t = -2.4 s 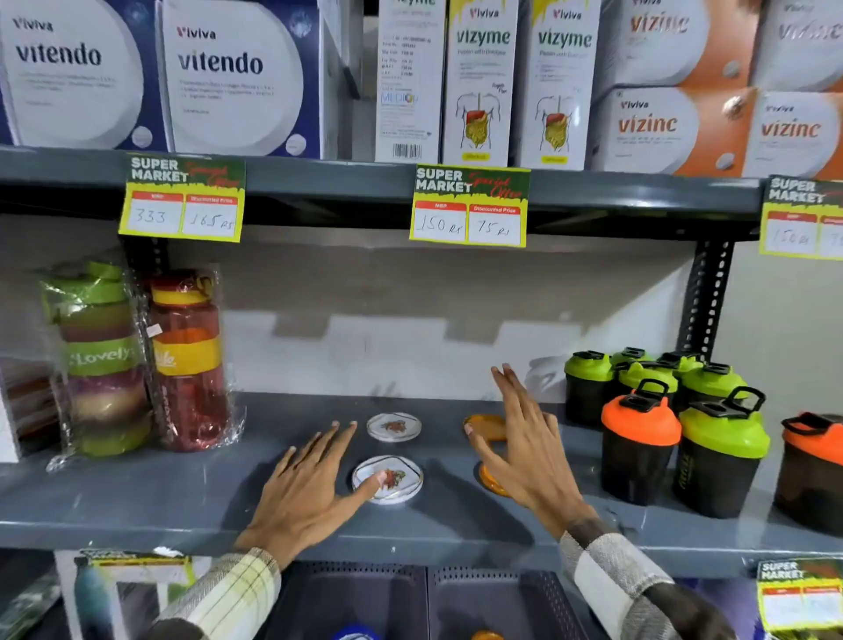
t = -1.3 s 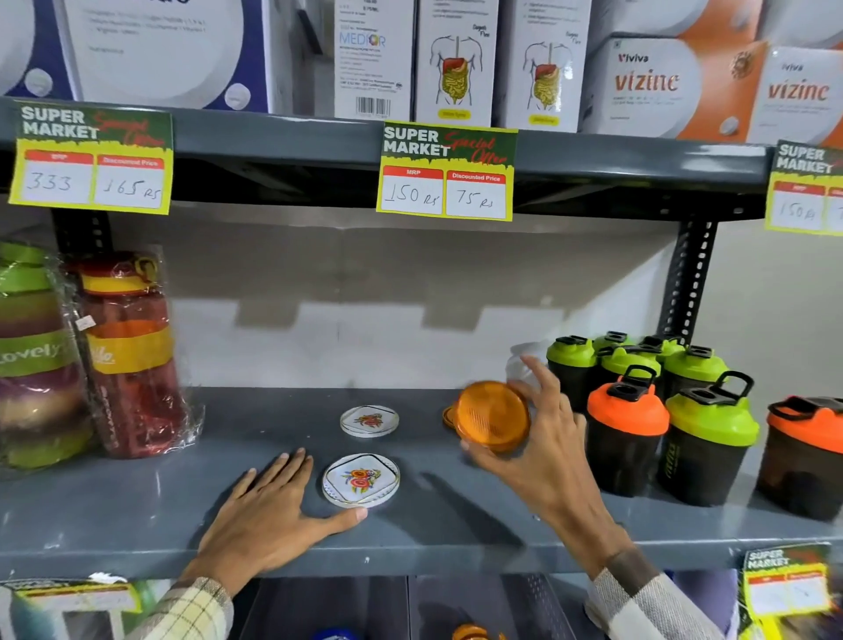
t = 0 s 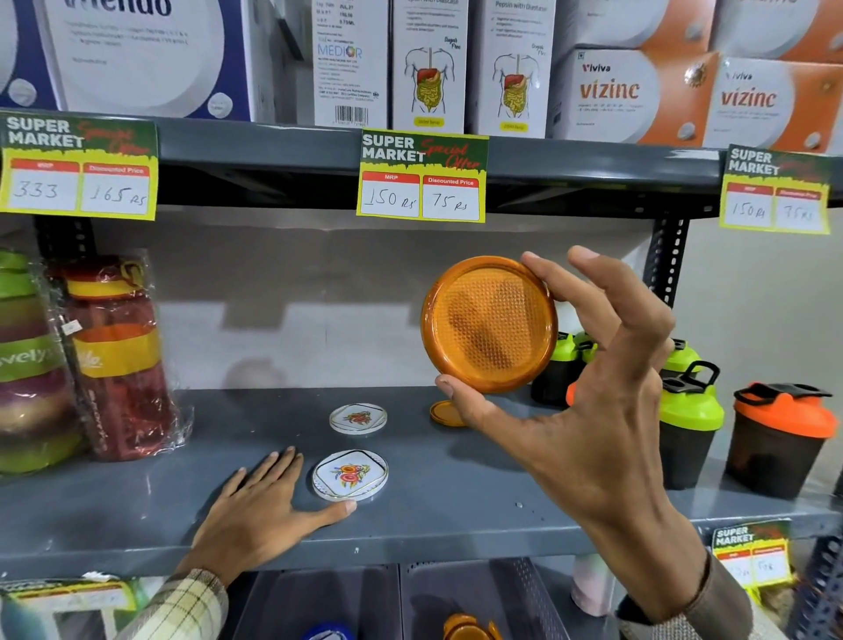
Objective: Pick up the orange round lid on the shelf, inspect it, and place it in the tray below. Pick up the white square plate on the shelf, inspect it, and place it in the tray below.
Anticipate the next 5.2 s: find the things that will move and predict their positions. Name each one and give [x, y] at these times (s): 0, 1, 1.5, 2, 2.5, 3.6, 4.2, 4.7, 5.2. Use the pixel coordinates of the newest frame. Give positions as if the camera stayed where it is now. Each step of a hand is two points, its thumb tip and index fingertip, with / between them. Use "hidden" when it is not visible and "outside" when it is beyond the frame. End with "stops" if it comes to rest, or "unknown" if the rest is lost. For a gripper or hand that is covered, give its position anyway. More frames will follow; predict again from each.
orange round lid: [489, 323] [460, 636] [472, 635] outside stops
white floral square plate: [350, 475] [350, 475] [350, 475] [350, 475] [350, 475] [347, 475] [366, 418] [395, 353] [356, 473]
left hand: [349, 503]/[298, 443] [351, 505]/[302, 444] [347, 504]/[304, 442] [347, 505]/[304, 440] [351, 506]/[302, 444] [347, 510]/[299, 446] [349, 504]/[299, 445] [350, 506]/[298, 449] [339, 519]/[304, 458]
right hand: [439, 393]/[565, 265] outside/[477, 588] outside/[485, 583] outside/[472, 598] outside/[441, 580] [327, 491]/[365, 422] [339, 462]/[395, 370] [361, 412]/[476, 309] [332, 524]/[424, 407]

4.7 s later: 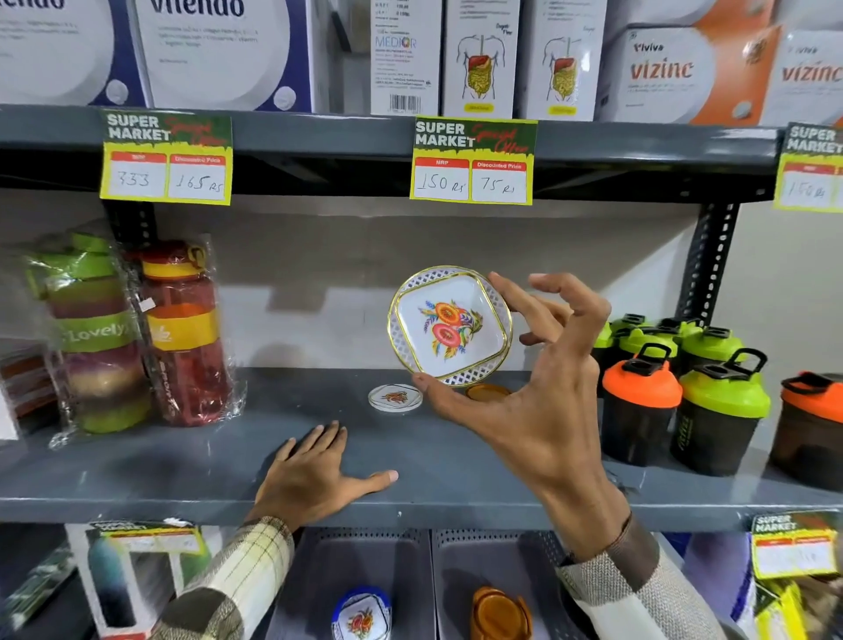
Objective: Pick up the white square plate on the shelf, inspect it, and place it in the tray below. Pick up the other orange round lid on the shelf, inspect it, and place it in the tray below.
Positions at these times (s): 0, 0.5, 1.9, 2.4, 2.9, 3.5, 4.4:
white floral square plate: [449, 326] [411, 434] [360, 635] [360, 622] [360, 616] stops
right hand: [416, 380]/[527, 286] [390, 479]/[471, 379] outside/[366, 622] outside/[365, 594] outside/[364, 567] [382, 542]/[398, 522] [464, 399]/[483, 362]

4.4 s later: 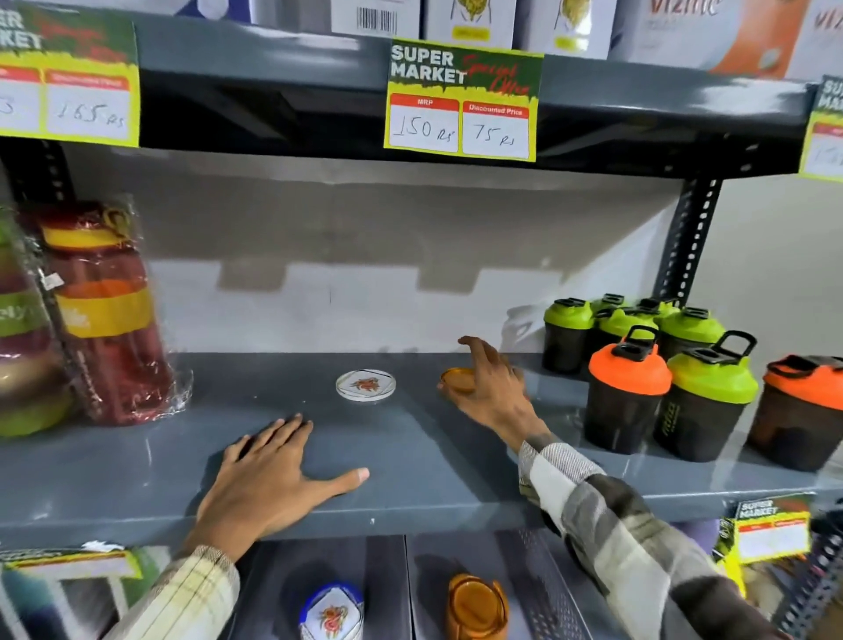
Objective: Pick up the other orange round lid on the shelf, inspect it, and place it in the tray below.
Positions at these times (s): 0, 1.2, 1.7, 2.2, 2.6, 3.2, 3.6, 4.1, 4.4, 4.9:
orange round lid: [461, 380] [479, 330] [506, 352] [546, 384] [525, 518] [489, 610] [480, 598] [475, 600] stops
right hand: [441, 386]/[462, 346] [466, 361]/[494, 299] unknown

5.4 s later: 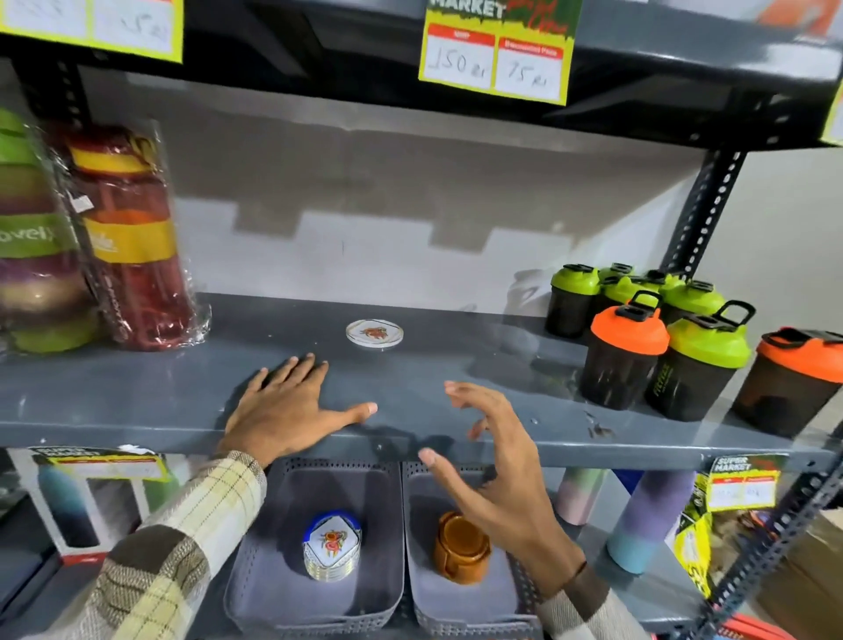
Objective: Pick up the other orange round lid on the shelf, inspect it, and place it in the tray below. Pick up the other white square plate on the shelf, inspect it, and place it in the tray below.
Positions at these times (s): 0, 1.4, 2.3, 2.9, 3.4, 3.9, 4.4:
white floral square plate: [374, 333] [368, 269] [417, 317] [343, 546] [329, 561] [329, 543] [325, 535]
right hand: [421, 442]/[446, 380] [348, 313]/[401, 241] [392, 391]/[487, 288] [332, 598]/[363, 527] [315, 588]/[332, 551] [315, 581]/[332, 528] [317, 575]/[327, 497]

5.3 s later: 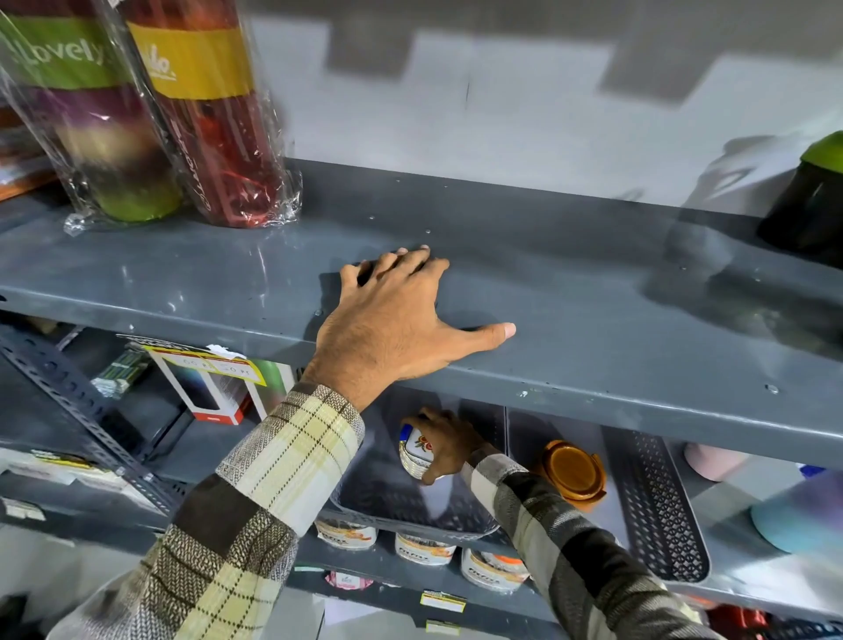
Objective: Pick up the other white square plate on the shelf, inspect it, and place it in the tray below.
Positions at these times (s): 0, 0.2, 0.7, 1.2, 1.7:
right hand: [429, 485]/[408, 422] [425, 495]/[399, 412] [562, 468]/[569, 422] [555, 499]/[569, 413] [559, 490]/[564, 431]

